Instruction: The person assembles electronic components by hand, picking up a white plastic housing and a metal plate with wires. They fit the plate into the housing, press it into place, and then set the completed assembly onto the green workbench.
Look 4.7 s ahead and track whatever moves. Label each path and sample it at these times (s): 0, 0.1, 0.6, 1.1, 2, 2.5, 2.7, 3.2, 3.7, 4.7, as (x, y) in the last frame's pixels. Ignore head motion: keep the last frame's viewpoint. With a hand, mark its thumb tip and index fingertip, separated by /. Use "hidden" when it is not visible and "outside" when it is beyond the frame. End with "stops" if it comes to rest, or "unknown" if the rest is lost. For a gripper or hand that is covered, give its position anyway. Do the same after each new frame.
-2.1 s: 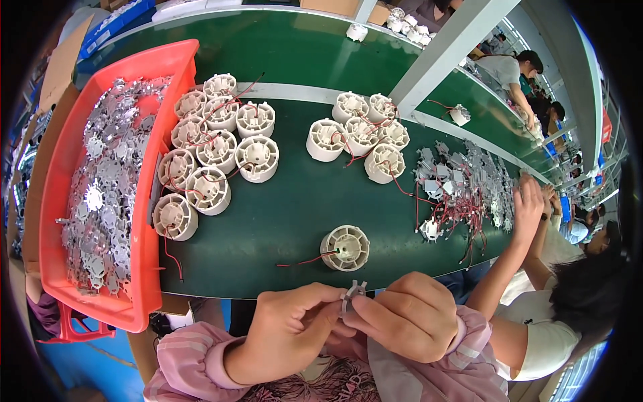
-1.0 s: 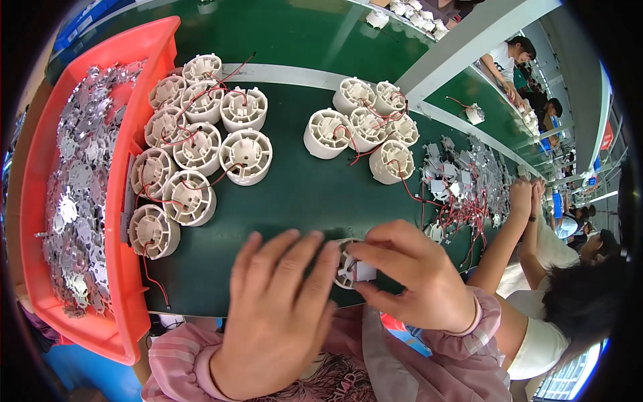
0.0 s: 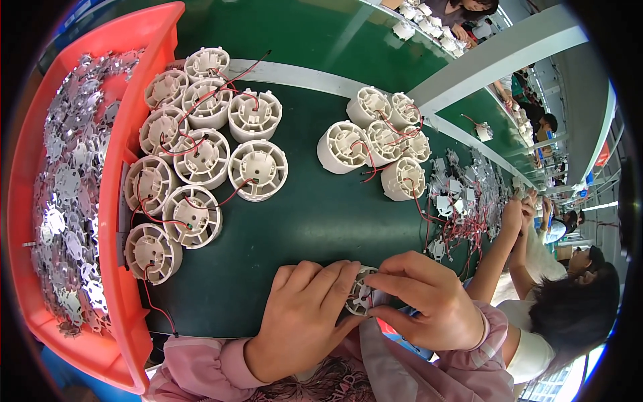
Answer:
white plastic housing with red wire: (360, 291) (361, 292) (387, 264) (385, 264) (382, 263) (377, 348) (387, 355) (387, 369) (370, 351) (346, 334)
metal plate with wires: (367, 292) (367, 292) hidden hidden (376, 269) (402, 357) (415, 363) (414, 378) (386, 371) (366, 361)
left hand: (354, 317)/(354, 264) (357, 316)/(356, 264) (385, 297)/(377, 262) (386, 278)/(375, 248) (367, 285)/(355, 263) (334, 366)/(317, 368) (317, 394)/(293, 395) (257, 368)/(268, 401) (360, 374)/(351, 319) (349, 360)/(348, 303)

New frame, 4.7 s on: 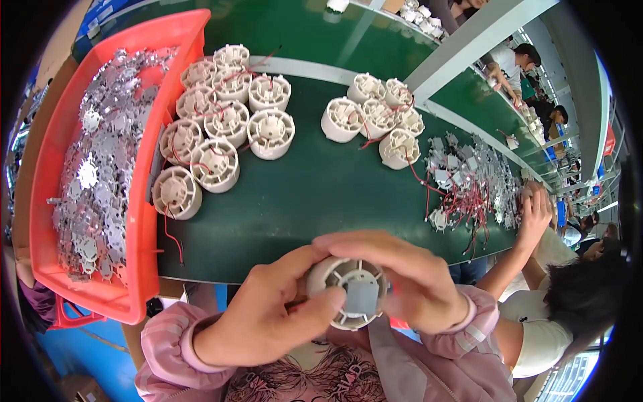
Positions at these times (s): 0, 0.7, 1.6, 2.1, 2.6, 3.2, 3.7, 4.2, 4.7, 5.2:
white plastic housing with red wire: (347, 291) (395, 52) hidden hidden hidden (439, 88) stops
metal plate with wires: (359, 296) (401, 49) hidden hidden hidden hidden hidden (489, 94) stops
white plastic housing with red wire: (338, 5) (338, 5) (379, 13) (398, 12) (391, 24) (347, 99) (496, 288) (488, 321) (444, 299) (390, 279)
left hand: (342, 293)/(345, 247) (50, 287)/(136, 217) (107, 167)/(149, 127) (103, 168)/(134, 136) (108, 147)/(119, 147) (85, 361)/(112, 351) unknown
right hand: (381, 323)/(337, 245) (384, 52)/(388, 38) (383, 14)/(375, 9) (389, 16)/(386, 7) (380, 30)/(381, 22) (374, 155)/(336, 95) (421, 327)/(477, 241) (441, 368)/(486, 279) (456, 317)/(421, 254) (371, 308)/(370, 240)

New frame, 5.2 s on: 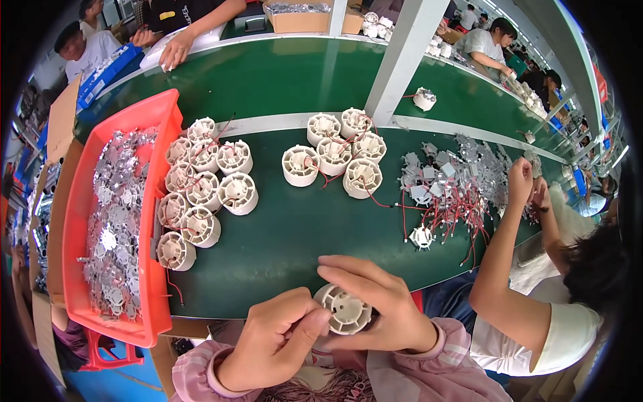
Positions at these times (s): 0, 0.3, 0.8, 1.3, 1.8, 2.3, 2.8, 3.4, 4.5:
white plastic housing with red wire: (345, 308) (347, 290) (339, 263) stops
metal plate with wires: hidden hidden hidden hidden (412, 219) (396, 243) (373, 270) (324, 319) (347, 271)
left hand: (327, 316)/(319, 326) (309, 300)/(304, 306) outside outside outside outside (320, 401)/(316, 372) (315, 321)/(318, 281) (321, 293)/(307, 257)
right hand: (333, 334)/(326, 273) (327, 313)/(334, 261) (410, 231)/(420, 220) (417, 214)/(421, 209) (443, 234)/(444, 235) (430, 267)/(431, 266) (397, 309)/(405, 295) (325, 343)/(329, 314) (352, 287)/(344, 250)

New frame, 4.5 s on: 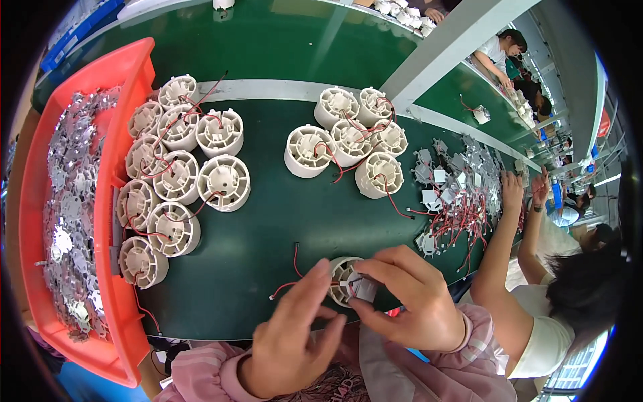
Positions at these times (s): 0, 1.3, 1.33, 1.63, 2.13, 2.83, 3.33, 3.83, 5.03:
white plastic housing with red wire: (350, 281) (354, 288) (354, 289) (354, 287) (357, 290) (350, 287) (371, 331) (449, 306) (339, 59)
metal plate with wires: (360, 286) (361, 292) (361, 293) (362, 291) (355, 289) (354, 292) (396, 322) (475, 291) (340, 52)
left hand: (334, 315)/(318, 272) (355, 317)/(341, 261) (355, 317)/(341, 261) (357, 313)/(340, 259) (358, 314)/(343, 262) (337, 308)/(331, 269) (293, 338)/(311, 327) outside/(198, 294) (114, 401)/(133, 376)
right hand: (362, 301)/(361, 264) (370, 311)/(358, 275) (370, 311)/(358, 276) (364, 307)/(354, 271) (354, 296)/(346, 256) (353, 301)/(337, 264) (369, 371)/(355, 298) (473, 363)/(438, 244) outside/(323, 12)

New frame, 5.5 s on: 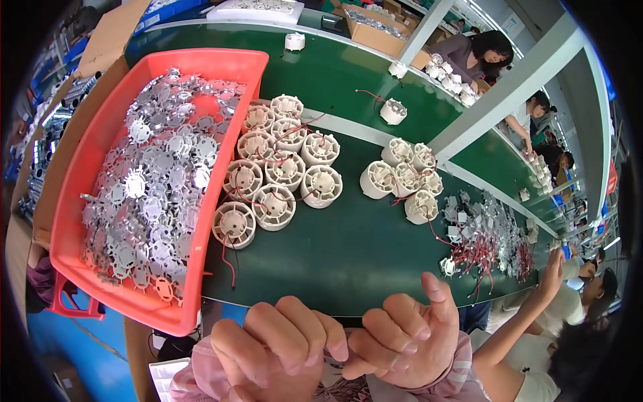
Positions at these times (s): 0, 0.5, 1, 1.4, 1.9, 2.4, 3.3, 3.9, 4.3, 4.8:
white plastic housing with red wire: (320, 186) (320, 186) (320, 186) (320, 186) (320, 186) (320, 186) (320, 186) (320, 186) (363, 277) (379, 285)
white plastic housing with red wire: (273, 207) (273, 207) (273, 207) (273, 207) (273, 207) (273, 207) (273, 207) (273, 207) (334, 239) (343, 243)
left hand: outside/(263, 384) outside outside outside/(270, 401) outside/(285, 401) (292, 382)/(312, 344) (256, 324)/(257, 303) (306, 304)/(308, 283) (328, 296)/(350, 265) (336, 275)/(355, 249)
right hand: (422, 273)/(430, 333) (433, 289)/(439, 346) (439, 284)/(448, 340) (450, 286)/(450, 341) (444, 288)/(438, 352) (510, 340)/(514, 330) unknown

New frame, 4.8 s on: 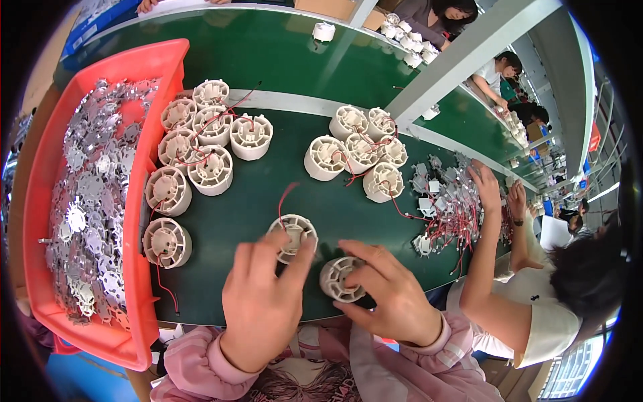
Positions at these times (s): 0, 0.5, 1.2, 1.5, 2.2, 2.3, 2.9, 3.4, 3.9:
white plastic housing with red wire: (343, 279) (396, 274) (353, 290) (345, 287) (350, 270) stops
white plastic housing with red wire: (292, 238) (271, 236) (264, 229) stops
metal plate with wires: hidden hidden hidden hidden hidden hidden (458, 186) (445, 271) (373, 317)
left hand: (291, 275)/(305, 245) (274, 267)/(278, 240) (326, 297)/(333, 288) (317, 304)/(324, 300) (302, 294)/(308, 277) (306, 295)/(311, 278) (318, 312)/(336, 294) (390, 323)/(408, 294) (344, 319)/(346, 327)
right hand: (343, 303)/(351, 285) (374, 301)/(409, 252) (350, 310)/(355, 250) (342, 309)/(343, 255) (457, 220)/(457, 207) (472, 208)/(472, 197) (458, 189)/(460, 177) (459, 286)/(485, 262) (384, 326)/(380, 298)

